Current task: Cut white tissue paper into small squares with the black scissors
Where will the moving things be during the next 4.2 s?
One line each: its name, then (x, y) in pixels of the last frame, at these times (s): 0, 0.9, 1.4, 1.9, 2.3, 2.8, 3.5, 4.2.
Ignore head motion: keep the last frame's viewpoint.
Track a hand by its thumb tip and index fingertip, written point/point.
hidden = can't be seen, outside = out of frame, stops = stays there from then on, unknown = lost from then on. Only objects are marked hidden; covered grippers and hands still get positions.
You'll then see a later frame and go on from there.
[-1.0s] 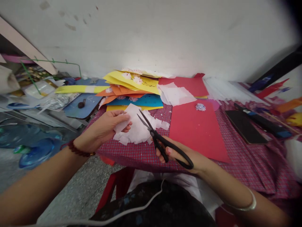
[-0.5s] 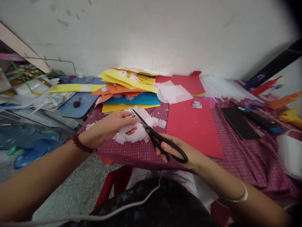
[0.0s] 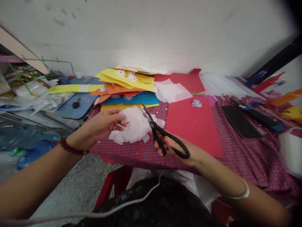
black scissors: (161, 132) (156, 135) (158, 131) (165, 127) (168, 126) (203, 125) (200, 127) (206, 132)
small white tissue strip: (126, 117) (131, 115) (129, 110) (125, 105) (135, 106) hidden hidden hidden
left hand: (129, 118)/(124, 118) (136, 116)/(132, 114) (135, 113)/(132, 111) (125, 109)/(125, 103) (135, 108)/(133, 107) (111, 121)/(110, 115) (120, 126)/(125, 117) (110, 133)/(117, 121)
right hand: (163, 137)/(157, 141) (160, 141)/(153, 144) (163, 133)/(151, 139) (172, 129)/(158, 135) (177, 130)/(161, 136) (203, 135)/(204, 124) (193, 133)/(190, 125) (157, 121)/(150, 116)

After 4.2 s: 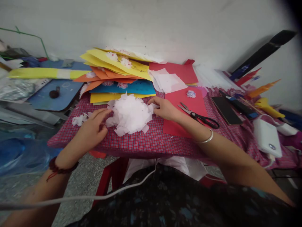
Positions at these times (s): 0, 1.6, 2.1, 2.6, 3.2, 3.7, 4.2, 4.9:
white tissue paper sheet: hidden (157, 74) hidden hidden (201, 67) (184, 117) (186, 122) (179, 116)
left hand: (105, 124)/(112, 111) (161, 70)/(158, 66) unknown
right hand: (156, 110)/(147, 106) (175, 113)/(170, 112) (175, 112)/(171, 112) (175, 112)/(170, 112) (180, 116)/(174, 112) (206, 129)/(201, 120) (195, 112)/(188, 108) (180, 104)/(176, 103)

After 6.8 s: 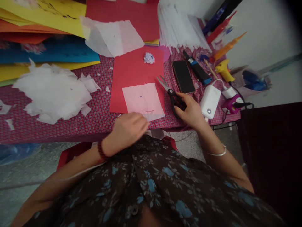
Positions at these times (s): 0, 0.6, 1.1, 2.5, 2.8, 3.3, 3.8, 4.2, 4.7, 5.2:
white tissue paper sheet: (143, 102) (144, 103) (144, 104) (137, 94) (127, 98) (122, 100) (123, 99) (127, 101) (131, 105) (132, 100)
left hand: (147, 122)/(145, 122) (124, 89)/(124, 91) (127, 89)/(127, 88) (124, 89)/(122, 88) (115, 99)/(115, 89) (107, 114)/(104, 82) (110, 107)/(113, 107) (126, 124)/(121, 104) (114, 116)/(119, 116) (117, 99)/(115, 92)
right hand: (175, 107)/(175, 93) (176, 109)/(176, 96) (175, 108)/(176, 95) (175, 104)/(176, 95) (151, 121)/(144, 110) (139, 120)/(132, 105) (136, 116)/(132, 105) (147, 111)/(142, 111) (153, 113)/(150, 114) (151, 103)/(149, 95)

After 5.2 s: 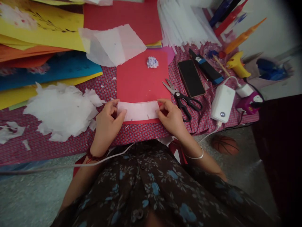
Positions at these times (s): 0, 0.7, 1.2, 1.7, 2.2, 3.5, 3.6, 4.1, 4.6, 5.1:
black scissors: (182, 100) (182, 100) (182, 100) (182, 100) (181, 100) (193, 154) (194, 159) (193, 160) (192, 164) (184, 167)
white tissue paper sheet: (138, 111) (137, 111) (134, 112) (133, 113) (140, 111) (145, 123) (147, 122) (148, 121) (151, 132) (152, 139)
left hand: (123, 111)/(120, 104) (119, 116)/(122, 109) (119, 117)/(123, 113) (120, 123)/(119, 128) (133, 108)/(136, 99) (151, 127)/(150, 116) (154, 125)/(153, 114) (155, 124)/(153, 112) (164, 142)/(161, 133) (169, 156)/(166, 152)
right hand: (158, 111)/(155, 103) (156, 110)/(154, 101) (138, 131)/(136, 108) (130, 133)/(124, 111) (183, 109)/(181, 100) unknown

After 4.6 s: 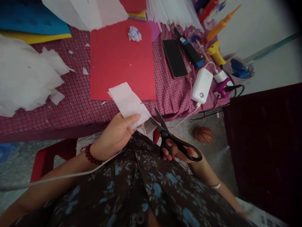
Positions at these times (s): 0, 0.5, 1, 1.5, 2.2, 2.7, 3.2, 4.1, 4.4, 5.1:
black scissors: (171, 139) (165, 145) (157, 140) (157, 141) (156, 140) (154, 136) (152, 137) (152, 136) stops
white tissue paper sheet: (129, 105) (132, 116) (132, 115) (131, 119) (131, 120) (132, 122) (133, 122) (132, 124) (132, 123) (133, 128)
left hand: (142, 115)/(140, 106) (150, 133)/(147, 130) (148, 134)/(147, 132) (133, 124)/(135, 125) (132, 126)/(132, 123) (139, 132)/(139, 127) (134, 126)/(140, 124) (128, 120)/(128, 126) (127, 120)/(127, 126) (130, 127)/(130, 134)
right hand: (191, 149)/(168, 144) (182, 153)/(160, 148) (169, 148)/(154, 145) (169, 148)/(150, 142) (167, 146)/(150, 144) (165, 142)/(148, 143) (162, 144)/(146, 141) (162, 145)/(147, 143) (162, 145)/(147, 145) (160, 143)/(145, 141)

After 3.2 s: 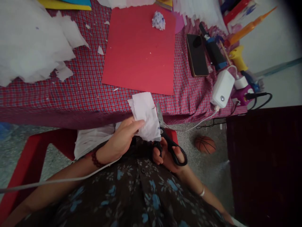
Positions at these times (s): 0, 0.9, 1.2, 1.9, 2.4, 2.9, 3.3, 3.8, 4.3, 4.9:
black scissors: (164, 137) (162, 135) (162, 136) (162, 134) (160, 130) (167, 130) (190, 90) (177, 76) (184, 81) (184, 81)
white tissue paper sheet: (145, 116) (143, 119) (143, 118) (143, 124) (143, 124) (143, 97) (144, 64) (135, 66) (135, 68) (136, 79)
left hand: (147, 121)/(153, 120) (139, 114)/(138, 120) (138, 113)/(137, 120) (140, 122)/(139, 130) (138, 123)/(137, 130) unknown
right hand: (177, 146)/(157, 141) (178, 148)/(157, 143) (178, 148)/(157, 146) (176, 145)/(154, 140) (173, 139)/(153, 137) (183, 143)/(158, 134) (189, 99)/(195, 82) (174, 73)/(168, 69) (153, 73)/(152, 60) (137, 61)/(132, 52)

